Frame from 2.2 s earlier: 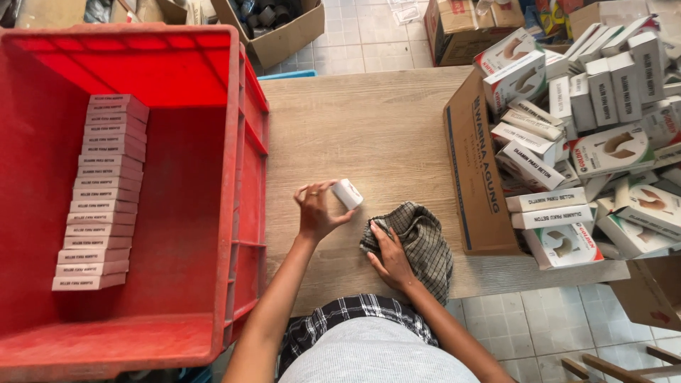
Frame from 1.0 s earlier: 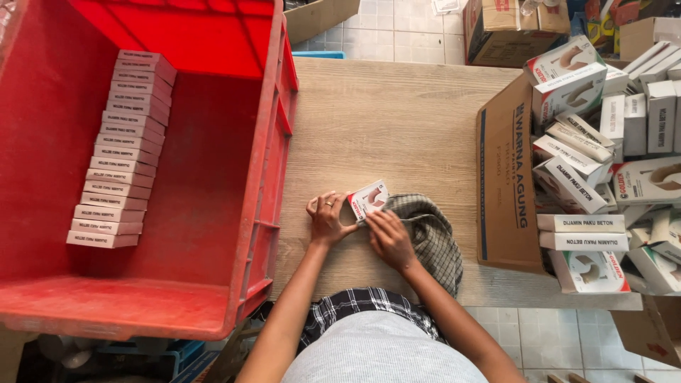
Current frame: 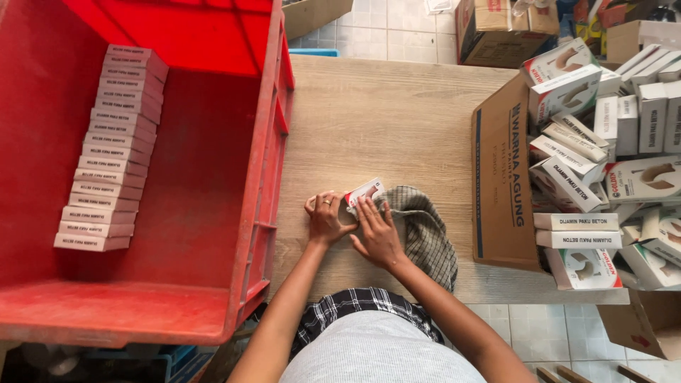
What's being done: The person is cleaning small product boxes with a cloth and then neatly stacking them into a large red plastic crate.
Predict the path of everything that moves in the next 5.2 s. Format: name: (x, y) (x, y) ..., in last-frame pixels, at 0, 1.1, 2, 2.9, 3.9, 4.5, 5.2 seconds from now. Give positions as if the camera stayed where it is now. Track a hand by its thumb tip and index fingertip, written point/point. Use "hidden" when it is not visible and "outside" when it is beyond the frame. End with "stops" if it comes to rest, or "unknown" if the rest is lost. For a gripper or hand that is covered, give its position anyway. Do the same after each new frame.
checkered cloth: (427, 230) (423, 224) (415, 230) (417, 227) (424, 226) (432, 230) (441, 229)
right hand: (351, 231)/(357, 200) (347, 214)/(360, 185) (345, 236)/(347, 205) (350, 230)/(349, 204) (372, 220)/(375, 197) (376, 219)/(384, 194) (389, 199)/(405, 184)

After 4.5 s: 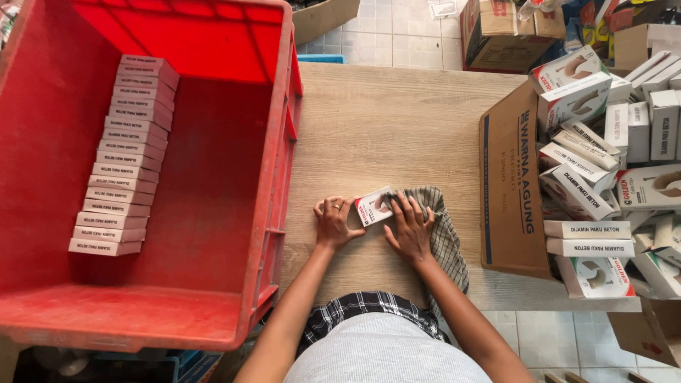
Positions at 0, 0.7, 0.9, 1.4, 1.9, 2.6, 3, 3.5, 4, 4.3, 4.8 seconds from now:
small white product box: (375, 206) (378, 208) (380, 211) (366, 226) (280, 236) (21, 304) (53, 283) (62, 268) (68, 267) (77, 268) (75, 269)
checkered cloth: (442, 236) (452, 237) (456, 234) (480, 260) stops
left hand: (364, 232)/(355, 199) (367, 232)/(356, 198) (367, 225)/(346, 194) (366, 217)/(362, 213) (309, 275)/(249, 214) outside/(30, 250) (63, 233)/(59, 251) (85, 256)/(89, 258) (95, 253)/(103, 260) (96, 250)/(102, 258) (90, 247)/(110, 257)
right hand: (385, 226)/(392, 201) (397, 206)/(414, 190) (404, 207)/(418, 191) unknown

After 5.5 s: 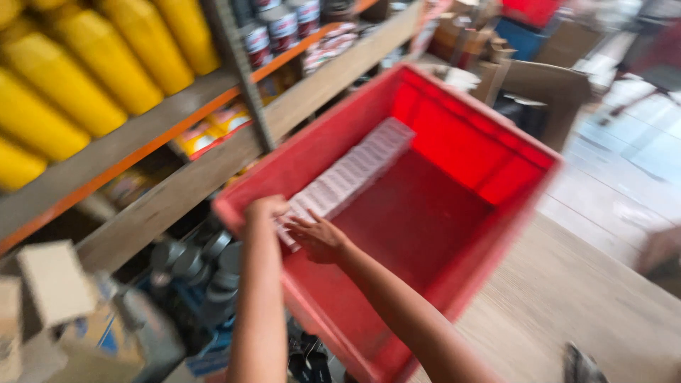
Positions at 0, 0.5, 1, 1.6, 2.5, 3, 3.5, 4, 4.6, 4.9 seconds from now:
checkered cloth: (582, 365) (582, 365) (582, 365) (582, 365) (582, 365) (582, 365) (582, 365) (582, 365) outside outside
small white product box: hidden outside outside outside outside outside (528, 348) (526, 363) (520, 364) (523, 359)
left hand: (294, 202)/(282, 200) (371, 180)/(365, 182) outside outside outside outside (576, 329)/(541, 338) (536, 340)/(526, 316) (495, 377)/(523, 333) (496, 379)/(523, 334)
right hand: (310, 259)/(289, 235) (464, 284)/(466, 251) outside outside outside outside (534, 376)/(511, 368) outside (536, 353)/(531, 343) outside/(511, 369)

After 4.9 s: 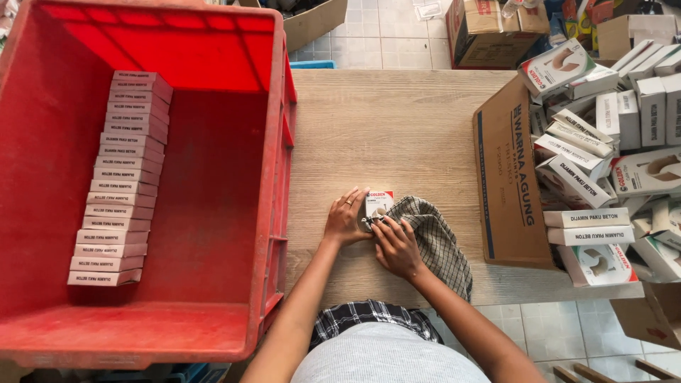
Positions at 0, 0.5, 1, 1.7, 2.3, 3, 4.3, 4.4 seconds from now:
right hand: (377, 245)/(371, 225) (371, 241)/(370, 219) (378, 225)/(377, 205) (374, 234)/(372, 213) (376, 218)/(378, 195) (377, 231)/(372, 218) (371, 219)/(371, 196) (367, 223)/(371, 199)

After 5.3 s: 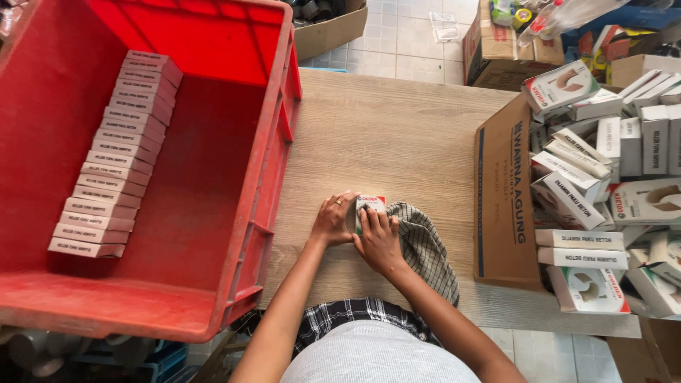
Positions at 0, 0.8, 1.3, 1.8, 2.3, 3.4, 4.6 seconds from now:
right hand: (354, 237)/(362, 211) (351, 223)/(366, 199) (348, 235)/(364, 208) (351, 229)/(365, 205) (355, 229)/(367, 205) (346, 240)/(357, 215) (353, 231)/(364, 211)

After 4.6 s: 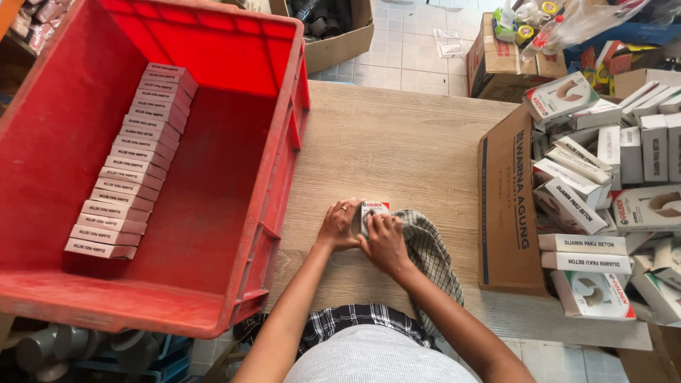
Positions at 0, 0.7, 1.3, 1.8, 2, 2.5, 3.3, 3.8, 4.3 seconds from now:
right hand: (358, 237)/(369, 217) (374, 227)/(381, 209) (368, 254)/(370, 235) (360, 242)/(365, 222) (359, 228)/(364, 206) (365, 220)/(373, 200) (376, 256)/(377, 238) (374, 255)/(372, 238) (382, 233)/(381, 217)

